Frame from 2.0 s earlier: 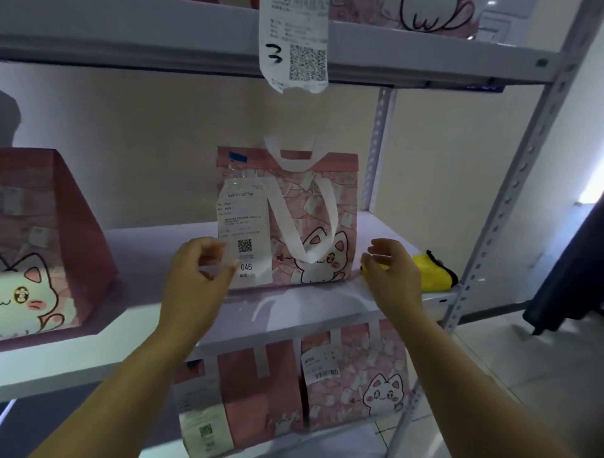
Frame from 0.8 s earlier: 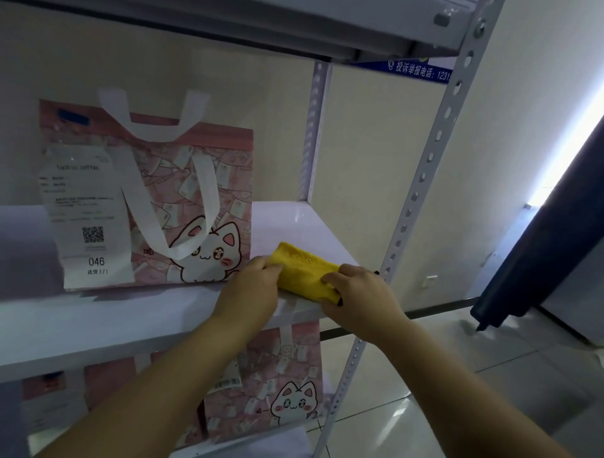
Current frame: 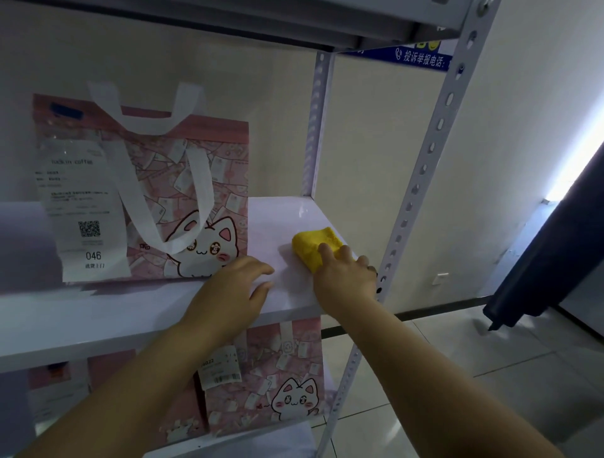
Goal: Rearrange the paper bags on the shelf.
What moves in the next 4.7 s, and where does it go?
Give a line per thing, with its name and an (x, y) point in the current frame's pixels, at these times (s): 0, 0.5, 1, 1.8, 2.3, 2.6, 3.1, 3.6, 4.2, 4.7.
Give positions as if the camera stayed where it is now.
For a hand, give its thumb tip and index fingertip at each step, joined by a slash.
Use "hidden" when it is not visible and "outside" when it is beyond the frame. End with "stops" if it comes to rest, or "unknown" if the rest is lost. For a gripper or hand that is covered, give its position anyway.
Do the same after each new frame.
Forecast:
yellow and black pouch: (324, 253) (338, 258) stops
pink cat bag with long receipt 046: (146, 192) (146, 192) (168, 196) (218, 199) stops
pink cat bag labelled 329: outside outside outside outside outside outside outside (40, 200) (30, 206) (30, 206)
left hand: (269, 278)/(274, 266) (157, 270)/(160, 258) (92, 269)/(87, 233) (52, 272)/(37, 245) outside outside outside outside outside outside
right hand: (327, 278)/(324, 252) (247, 244)/(265, 208) (231, 254)/(244, 225) (205, 229)/(210, 210) outside outside outside outside/(49, 228) outside outside

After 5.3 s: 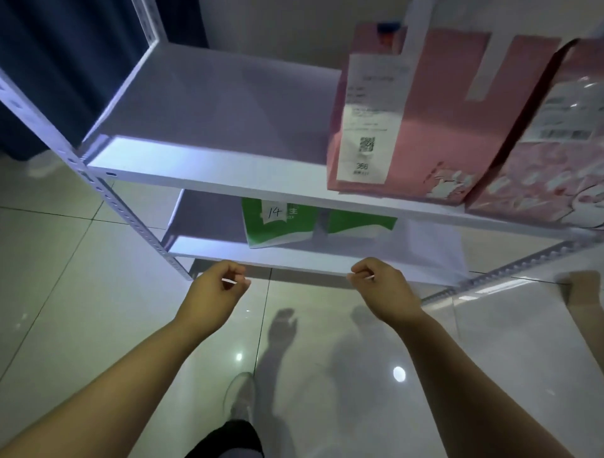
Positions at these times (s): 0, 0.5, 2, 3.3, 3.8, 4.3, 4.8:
green pizza bag labelled 14: (278, 221) (278, 221) (223, 336) hidden hidden outside outside
left hand: (247, 276)/(247, 273) (251, 241)/(243, 231) (160, 377)/(159, 391) unknown
right hand: (350, 271)/(351, 272) (312, 241)/(322, 233) (298, 359)/(299, 371) unknown

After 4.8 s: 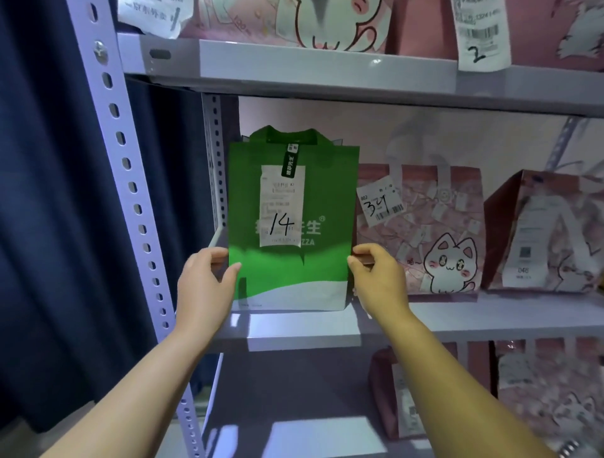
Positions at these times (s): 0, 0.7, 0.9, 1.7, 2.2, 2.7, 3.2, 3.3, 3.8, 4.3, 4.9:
green pizza bag labelled 14: (293, 227) (268, 279) stops
plain pink bag with receipt 366: (425, 389) (425, 389) (425, 389) (425, 389) (433, 379) (418, 390) (416, 388) (418, 387) (356, 388) (305, 381) (287, 381)
left hand: (236, 263)/(229, 253) (397, 344)/(396, 342) (438, 392)/(439, 391) (408, 420)/(400, 413) (398, 410)/(401, 410) (383, 421)/(389, 428) (393, 425)/(388, 411) (393, 425)/(389, 409) (330, 435)/(326, 407) (271, 428)/(268, 403) (328, 434)/(320, 423)
right hand: (353, 256)/(351, 248) (458, 346)/(459, 351) (503, 382)/(506, 387) (497, 421)/(494, 417) (483, 416)/(478, 403) (476, 415)/(475, 403) (478, 422)/(472, 404) (480, 423)/(473, 405) (419, 424)/(411, 398) (353, 416)/(356, 392) (419, 429)/(414, 417)

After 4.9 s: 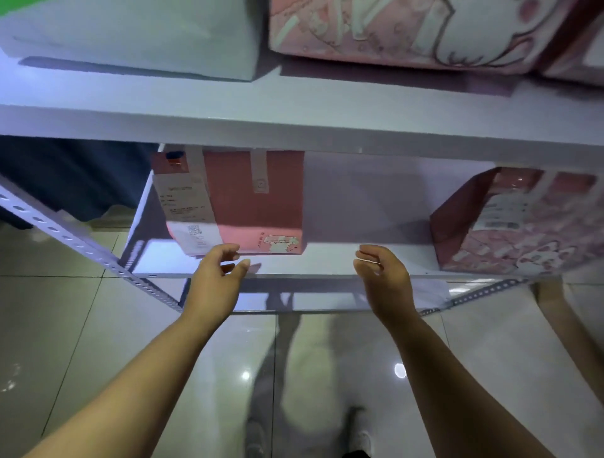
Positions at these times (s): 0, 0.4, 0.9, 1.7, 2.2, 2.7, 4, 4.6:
pink cat bag labelled JB022: (519, 223) (519, 223) (519, 223) (463, 255) (395, 335) (343, 357) (261, 263) (253, 255)
left hand: (245, 258)/(240, 246) (403, 266)/(404, 259) (485, 252)/(458, 237) (440, 282)/(448, 286) (346, 393)/(352, 403) (299, 401)/(301, 404) (231, 300)/(227, 292) (228, 291)/(214, 283)
right hand: (356, 262)/(356, 249) (495, 273)/(492, 270) (580, 267)/(590, 257) (570, 294)/(572, 295) (496, 403)/(496, 402) (413, 391)/(413, 391) (294, 292)/(293, 291) (286, 284)/(292, 276)

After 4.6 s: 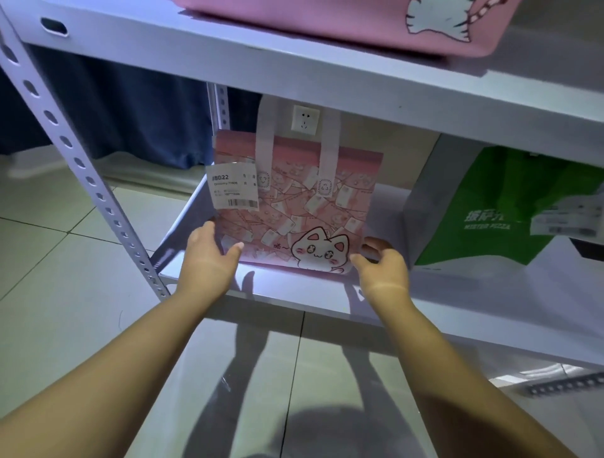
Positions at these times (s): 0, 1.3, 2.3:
green pizza bag with barcode label: (505, 210) (505, 215) (499, 244)
left hand: (240, 241)/(218, 225) (444, 258)/(444, 237) (425, 295)/(412, 272)
right hand: (351, 251)/(361, 242) (509, 272)/(523, 261) (526, 308)/(531, 290)

